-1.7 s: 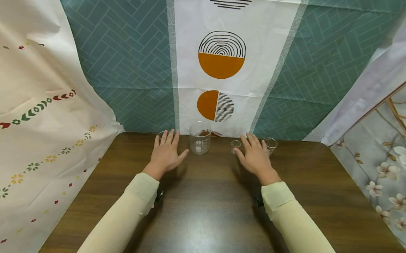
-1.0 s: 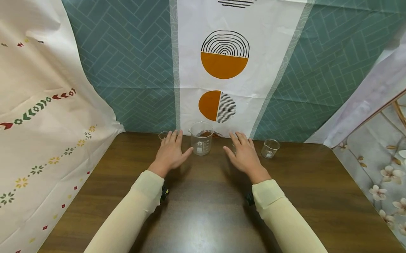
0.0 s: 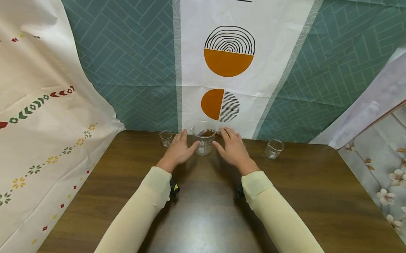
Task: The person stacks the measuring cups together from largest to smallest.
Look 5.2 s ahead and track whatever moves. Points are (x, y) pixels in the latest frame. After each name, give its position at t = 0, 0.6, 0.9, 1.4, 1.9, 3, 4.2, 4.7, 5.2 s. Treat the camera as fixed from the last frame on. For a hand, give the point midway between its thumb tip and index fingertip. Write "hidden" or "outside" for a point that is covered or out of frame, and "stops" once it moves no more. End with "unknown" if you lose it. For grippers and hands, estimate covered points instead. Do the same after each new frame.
large glass beaker: (204, 138) (204, 138) (204, 138) (204, 138) (204, 137) (203, 138) (207, 144) (209, 151) (212, 157)
left hand: (189, 135) (191, 136) (192, 135) (194, 135) (196, 135) (200, 134) (202, 140) (204, 146) (206, 153)

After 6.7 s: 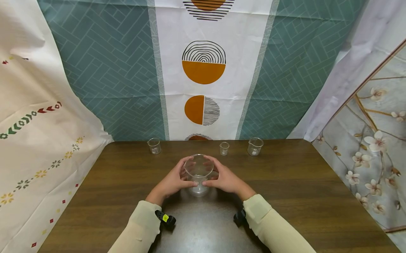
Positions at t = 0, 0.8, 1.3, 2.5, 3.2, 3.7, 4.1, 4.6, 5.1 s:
right hand: (201, 169) (201, 169) (201, 169) (201, 170) (205, 167) (211, 164) (214, 162) (220, 157) (225, 153)

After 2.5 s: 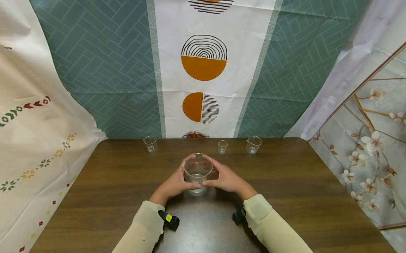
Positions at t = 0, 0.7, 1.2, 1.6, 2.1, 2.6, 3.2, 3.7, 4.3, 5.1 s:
right hand: (200, 169) (204, 166) (210, 163) (213, 161) (219, 156) (225, 152) (230, 147) (234, 144) (241, 142) (246, 140)

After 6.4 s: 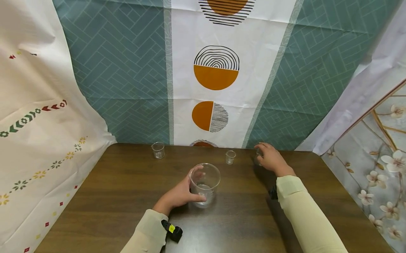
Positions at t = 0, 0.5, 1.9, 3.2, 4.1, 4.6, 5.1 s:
medium glass beaker: (260, 155) (259, 156) (259, 158) (257, 159) (252, 161) (250, 163) (247, 164)
right hand: (255, 152) (255, 152) (254, 155) (252, 156) (248, 157) (245, 158) (243, 160)

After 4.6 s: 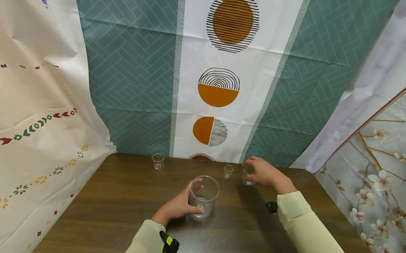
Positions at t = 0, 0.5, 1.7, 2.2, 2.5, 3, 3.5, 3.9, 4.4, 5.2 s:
medium glass beaker: (249, 176) (246, 177) (241, 175) (239, 175) (237, 174) (234, 175) (230, 175) (227, 174) (223, 174) (215, 176)
right hand: (243, 173) (241, 174) (236, 172) (234, 171) (232, 171) (229, 171) (224, 171) (221, 170) (217, 171) (209, 172)

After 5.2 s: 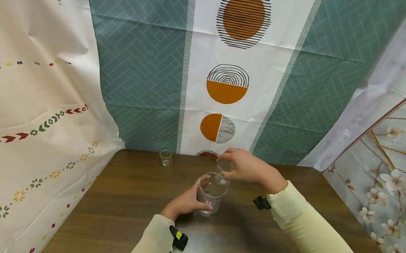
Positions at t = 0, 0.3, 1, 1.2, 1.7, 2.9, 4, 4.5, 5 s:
large glass beaker: (212, 194) (211, 194) (211, 195) (210, 195) (210, 195) (209, 197) (209, 198) (204, 199) (200, 199)
medium glass beaker: (224, 173) (220, 175) (216, 183) (214, 185) (212, 187) (209, 192) (209, 195) (204, 197) (200, 197)
right hand: (218, 169) (215, 172) (209, 180) (208, 181) (205, 185) (202, 188) (202, 191) (196, 193) (191, 195)

